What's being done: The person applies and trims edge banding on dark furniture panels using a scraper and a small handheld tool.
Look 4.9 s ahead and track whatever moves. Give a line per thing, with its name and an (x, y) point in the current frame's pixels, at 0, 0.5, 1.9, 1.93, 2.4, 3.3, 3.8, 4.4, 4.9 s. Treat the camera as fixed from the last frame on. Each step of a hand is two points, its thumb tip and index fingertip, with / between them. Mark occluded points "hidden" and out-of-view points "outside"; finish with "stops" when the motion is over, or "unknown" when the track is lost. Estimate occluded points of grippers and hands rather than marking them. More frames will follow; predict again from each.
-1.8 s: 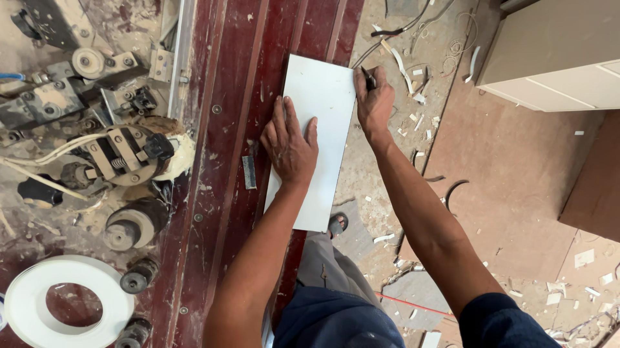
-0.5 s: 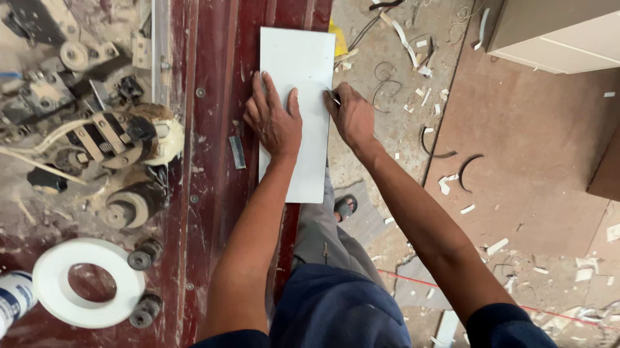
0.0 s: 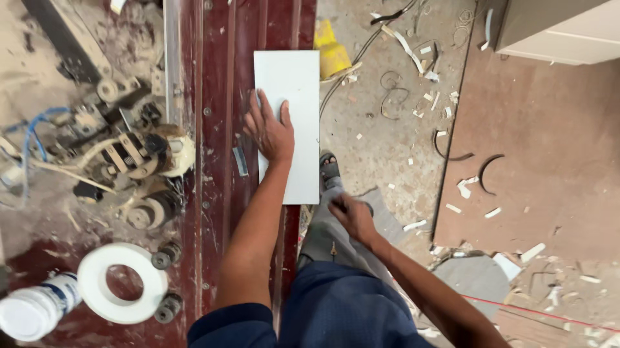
rectangular panel, white on one face and dark on the other: (288, 126) (343, 117) (306, 262) (304, 264) (268, 256) (263, 200) (229, 125) (186, 100) (190, 89)
slotted steel scraper blade: (341, 205) (402, 177) (269, 111) (270, 113) (253, 119) (253, 119) (248, 199) (83, 189) (83, 189)
small flat gray rectangular blade: (240, 160) (240, 160) (240, 160) (240, 160) (223, 183) outside stops
left hand: (287, 102)/(260, 89) (340, 103)/(306, 88) (327, 277)/(322, 266) (326, 279)/(320, 267) (287, 274)/(284, 263) (280, 223)/(283, 211) (262, 181)/(248, 185) (218, 150)/(187, 171) (214, 143)/(183, 160)
right hand: (330, 213)/(335, 210) (388, 182)/(392, 170) (266, 77)/(265, 75) (268, 76)/(265, 72) (241, 171)/(225, 170) (266, 102)/(258, 98) (221, 60)/(226, 58) (229, 73)/(185, 63) (234, 71)/(194, 62)

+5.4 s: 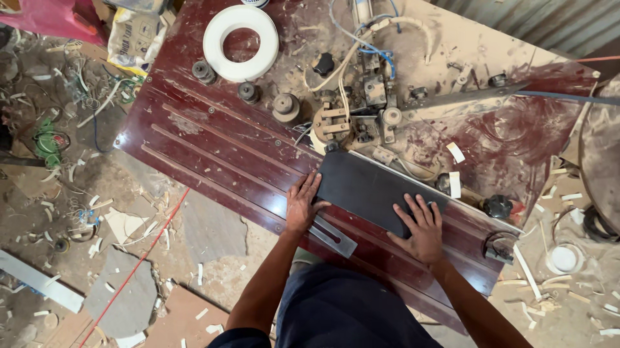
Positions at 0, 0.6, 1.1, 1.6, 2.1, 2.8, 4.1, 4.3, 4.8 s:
rectangular panel, white on one face and dark on the other: (380, 195) (338, 200) (297, 191) (256, 183) (245, 178) (238, 164) (232, 167) (231, 171) (223, 170)
left hand: (328, 204)/(317, 173) (289, 210)/(278, 179) (250, 202)/(238, 172) (212, 196)/(196, 166) (201, 194)/(185, 164) (196, 188)/(178, 159) (187, 186)/(170, 158) (186, 187)/(167, 158) (171, 164)/(155, 145)
right hand: (387, 233)/(393, 205) (347, 241)/(353, 216) (307, 230)/(312, 207) (272, 220)/(272, 198) (262, 213)/(261, 192) (258, 202)/(255, 180) (248, 207)/(245, 184) (250, 210)/(246, 190) (255, 197)/(266, 176)

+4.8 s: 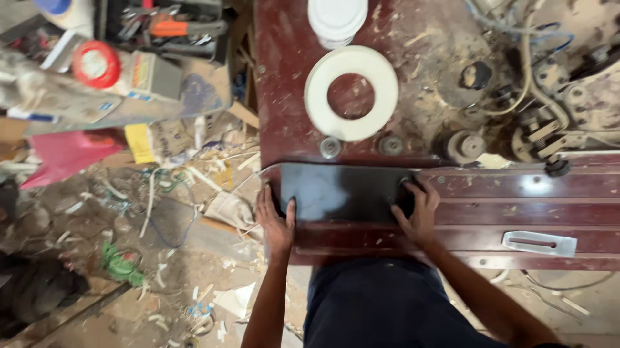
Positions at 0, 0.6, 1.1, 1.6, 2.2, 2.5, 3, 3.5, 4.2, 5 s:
rectangular panel, white on one face and dark on the other: (347, 193) (361, 213) (375, 217) (348, 215) (260, 184) (232, 226) (367, 233) (383, 238) (370, 244) (356, 235)
left hand: (293, 203)/(271, 188) (306, 209)/(287, 198) (322, 192)/(312, 184) (293, 190)/(283, 184) (202, 193)/(204, 202) (183, 268)/(195, 265) (313, 245)/(309, 237) (326, 251)/(324, 233) (361, 260)/(359, 223) (307, 260)/(305, 233)
right hand: (384, 212)/(393, 187) (401, 231)/(419, 212) (385, 258)/(397, 229) (369, 253)/(379, 226) (295, 212)/(284, 178) (278, 232)/(256, 202) (428, 240)/(444, 225) (442, 246)/(449, 227) (397, 239)/(403, 219) (404, 223)/(406, 215)

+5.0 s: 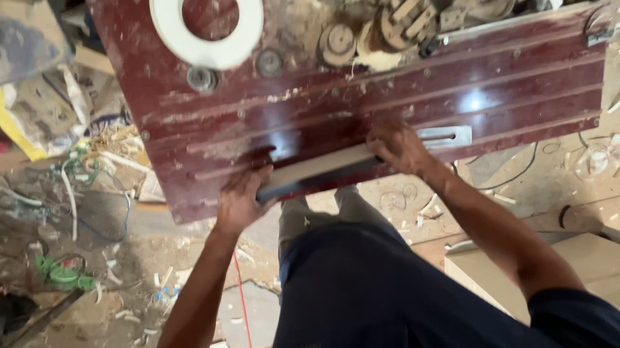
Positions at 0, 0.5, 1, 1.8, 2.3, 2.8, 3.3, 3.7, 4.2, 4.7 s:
rectangular panel, white on one face and dark on the other: (322, 172) (313, 177) (334, 163) (325, 183) (317, 181) (322, 173) (297, 176) (279, 173) stops
slotted steel scraper blade: (441, 137) (441, 137) (441, 137) (441, 137) (441, 154) (443, 151) (530, 183) (386, 183) (382, 180) (378, 175)
left hand: (275, 205)/(267, 176) (267, 192)/(260, 178) (264, 186)/(255, 167) (294, 201)/(277, 173) (330, 181)/(330, 164) (402, 157)/(400, 137) (378, 156)/(369, 142) (362, 160)/(352, 139) (382, 172)/(353, 148) (381, 158)/(355, 151)
right hand: (370, 152)/(372, 145) (352, 141)/(351, 129) (219, 192)/(219, 160) (364, 145)/(354, 141) (445, 165)/(457, 136) (461, 161)/(464, 147) (506, 170)/(489, 168) (375, 190)/(374, 162) (365, 179)/(370, 150) (363, 172)/(363, 154)

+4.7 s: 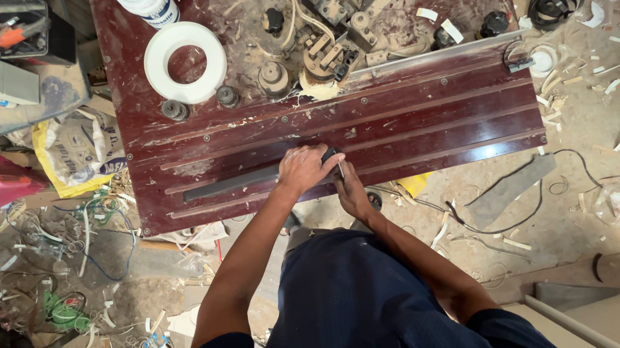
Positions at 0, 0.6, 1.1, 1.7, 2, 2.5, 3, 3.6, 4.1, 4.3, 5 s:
rectangular panel, white on one face and dark on the other: (257, 178) (261, 186) (275, 199) (245, 182) (240, 196) (214, 225) (250, 197) (256, 183) (250, 179) stops
slotted steel scraper blade: (341, 172) (395, 174) (404, 190) (421, 180) (559, 179) (475, 241) (468, 222) (343, 187) (327, 176) (327, 179) (338, 158)
short dark edge banding offcut: hidden (370, 145) (389, 160) (428, 139) (580, 136) hidden hidden hidden hidden hidden hidden
left hand: (343, 158)/(324, 155) (333, 173)/(338, 154) (325, 197)/(335, 173) (313, 180)/(299, 164) (243, 179)/(200, 206) (235, 230)/(233, 225) (280, 195)/(270, 178) (305, 171)/(297, 154) (334, 178)/(309, 149) (334, 175)/(307, 155) (336, 166)/(315, 155)
right hand: (337, 177)/(335, 160) (393, 170)/(385, 175) (397, 183)/(392, 184) (410, 173)/(433, 135) (552, 182)/(598, 154) (481, 254)/(483, 233) (452, 219)/(464, 187) (344, 197)/(340, 169) (326, 181)/(327, 157) (325, 179)/(327, 159) (337, 171)/(336, 153)

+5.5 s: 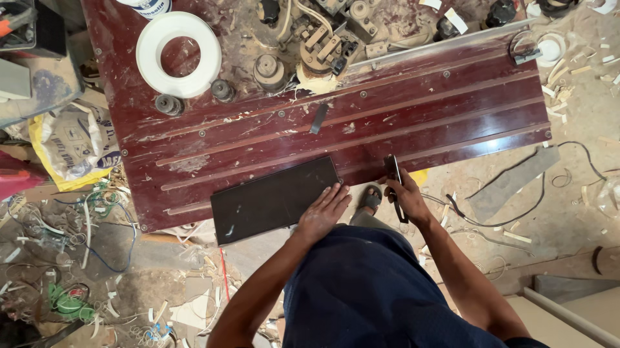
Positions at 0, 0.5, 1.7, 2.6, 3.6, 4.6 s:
rectangular panel, white on one face and dark on the other: (276, 198) (275, 178) (305, 168) (305, 168) (302, 139) (309, 132)
slotted steel scraper blade: (397, 188) (389, 186) (391, 214) (326, 285) (239, 330) (217, 204)
left hand: (338, 211)/(347, 195) (338, 194)/(350, 180) (363, 196)/(365, 195) (224, 251)/(228, 233) (280, 155)/(289, 140) (306, 144)/(316, 117)
right hand: (390, 180)/(385, 174) (381, 181)/(375, 171) (388, 213)/(377, 211) (332, 274)/(322, 262) (266, 326)/(262, 321) (233, 199)/(233, 195)

